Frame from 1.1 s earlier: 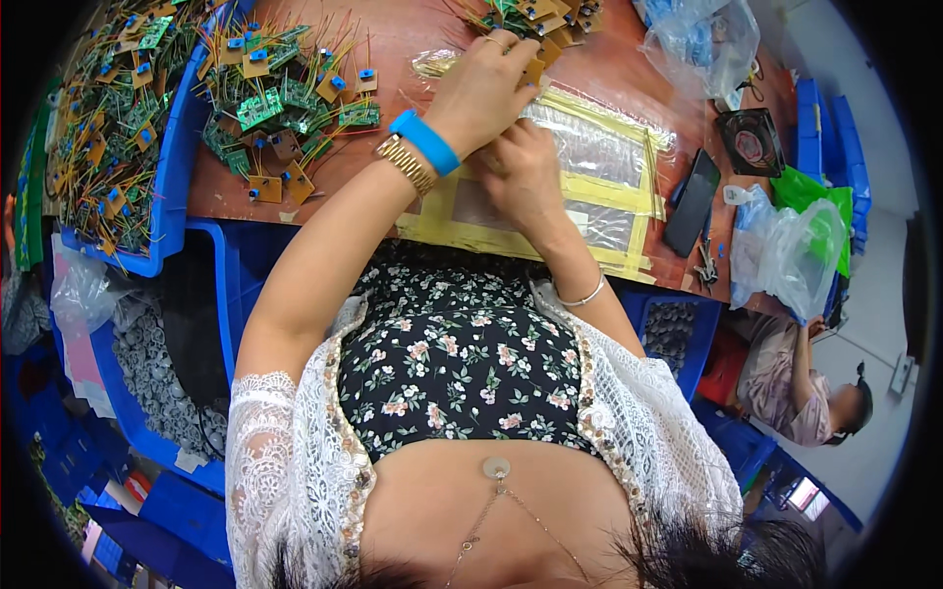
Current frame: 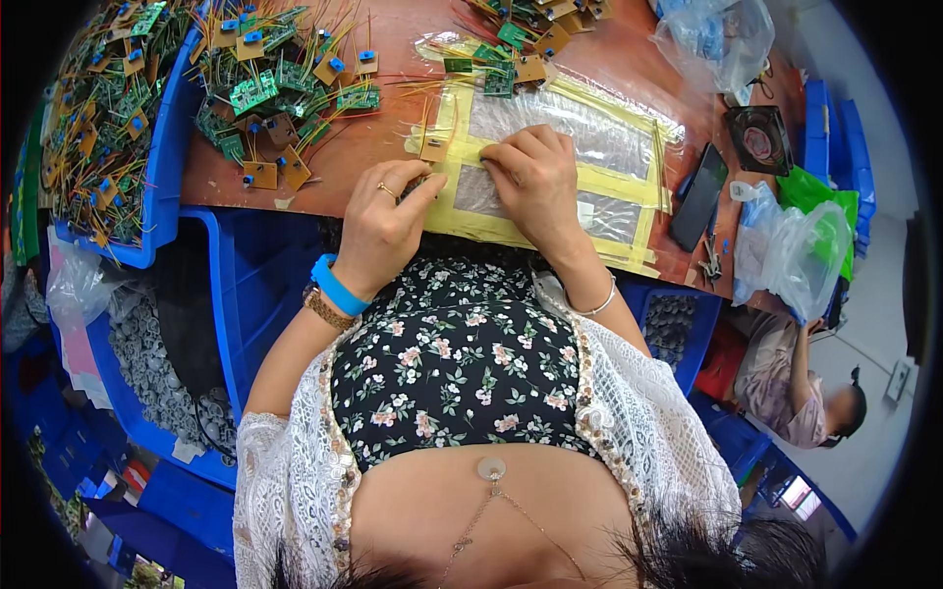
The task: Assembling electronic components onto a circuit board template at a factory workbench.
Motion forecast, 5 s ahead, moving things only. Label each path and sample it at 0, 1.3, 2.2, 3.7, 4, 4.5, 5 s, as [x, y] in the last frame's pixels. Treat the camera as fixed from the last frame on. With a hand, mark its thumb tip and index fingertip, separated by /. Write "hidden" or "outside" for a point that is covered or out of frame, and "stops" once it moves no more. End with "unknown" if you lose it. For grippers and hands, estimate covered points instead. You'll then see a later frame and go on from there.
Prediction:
brown and green wired circuit board: [433, 147] [441, 159] [443, 159] [205, 15] [199, 41] stops
brown and green wired circuit board: [458, 65] [458, 65] [458, 65] [458, 65] [458, 64] [480, 122] [463, 131]
small blue button cap: hidden hidden hidden [203, 7] [195, 35] stops
small blue button cap: hidden hidden hidden [521, 145] [517, 137] [513, 126] [497, 130]
left hand: [421, 199]/[440, 176] [428, 209]/[445, 176] [428, 212]/[446, 179] [241, 68]/[230, 19] [442, 89]/[448, 46] [431, 93]/[441, 81] [441, 179]/[440, 141]
right hand: [493, 161]/[492, 153] [485, 155]/[486, 150] [473, 158]/[476, 152] [533, 140]/[537, 130] [514, 128]/[520, 126] [527, 128]/[529, 118] [499, 133]/[496, 130]

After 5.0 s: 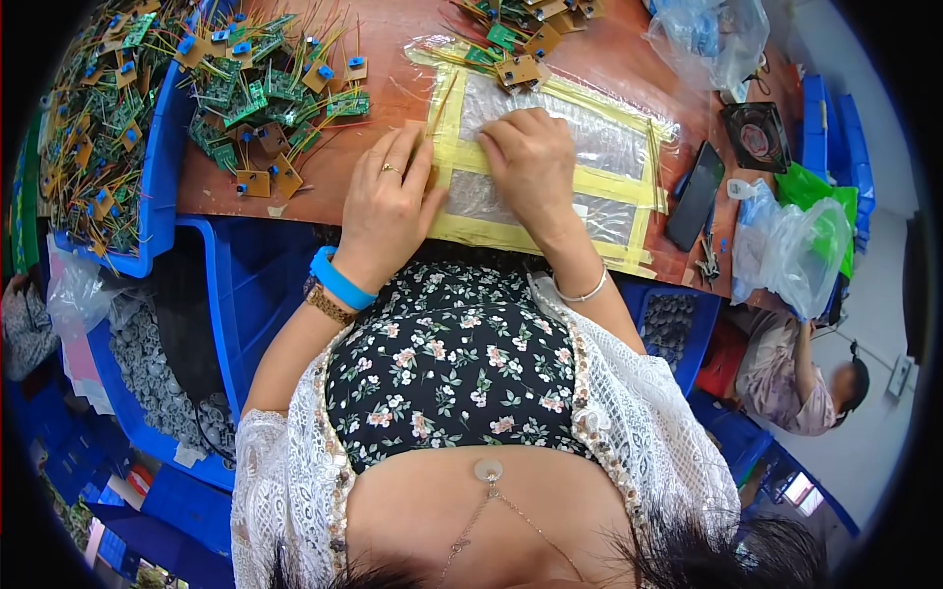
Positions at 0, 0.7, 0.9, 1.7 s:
brown and green wired circuit board: [455, 135] [435, 147] stops
small blue button cap: [490, 133] [466, 141] [446, 143] [434, 144]
left hand: [434, 184]/[433, 145] [451, 202]/[448, 166] [450, 203]/[448, 167] [449, 212]/[448, 174]
right hand: [493, 135]/[490, 133] [476, 146]/[482, 138] [455, 146]/[465, 145] [441, 147]/[454, 145]

